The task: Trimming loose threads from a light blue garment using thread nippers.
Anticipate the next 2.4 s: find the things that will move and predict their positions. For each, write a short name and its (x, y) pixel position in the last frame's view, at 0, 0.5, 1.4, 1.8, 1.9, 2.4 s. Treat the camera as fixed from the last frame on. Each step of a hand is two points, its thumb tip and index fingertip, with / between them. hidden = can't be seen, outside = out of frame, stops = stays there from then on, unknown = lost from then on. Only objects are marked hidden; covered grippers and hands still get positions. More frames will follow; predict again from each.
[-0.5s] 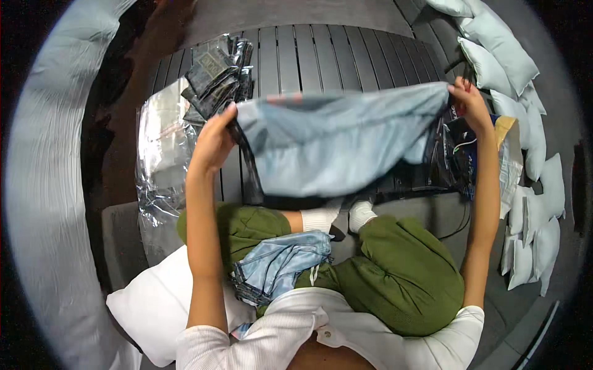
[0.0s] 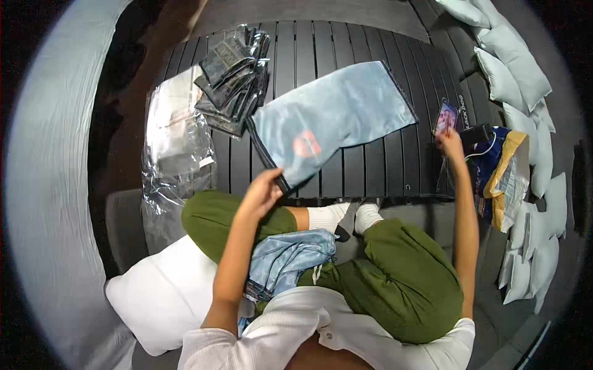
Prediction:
light blue shorts with dark trim and pink logo: (332, 118) (332, 131) (342, 129) (361, 120) (366, 118) (398, 140)
left hand: (284, 166)/(290, 168) (313, 192)/(313, 194) (319, 177)/(338, 176) (348, 167)/(364, 184) (361, 164)/(369, 187) (411, 203)/(415, 188)
right hand: (444, 134)/(446, 138) (411, 213)/(417, 207) (385, 182)/(385, 176) (363, 201)/(357, 183) (365, 193)/(362, 166) (393, 154)/(386, 131)

